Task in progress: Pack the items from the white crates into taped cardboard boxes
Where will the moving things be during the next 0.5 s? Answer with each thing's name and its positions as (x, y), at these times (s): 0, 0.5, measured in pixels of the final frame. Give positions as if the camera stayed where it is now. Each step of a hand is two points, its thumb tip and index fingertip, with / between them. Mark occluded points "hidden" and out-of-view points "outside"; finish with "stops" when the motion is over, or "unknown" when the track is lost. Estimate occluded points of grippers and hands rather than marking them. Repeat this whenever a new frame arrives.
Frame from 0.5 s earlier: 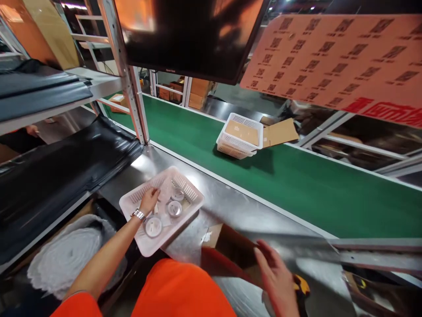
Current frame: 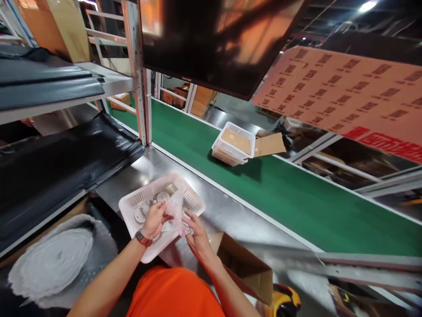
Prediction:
left hand: (170, 202)/(170, 207) (172, 219)/(162, 206)
right hand: (185, 233)/(180, 217) (182, 218)/(184, 226)

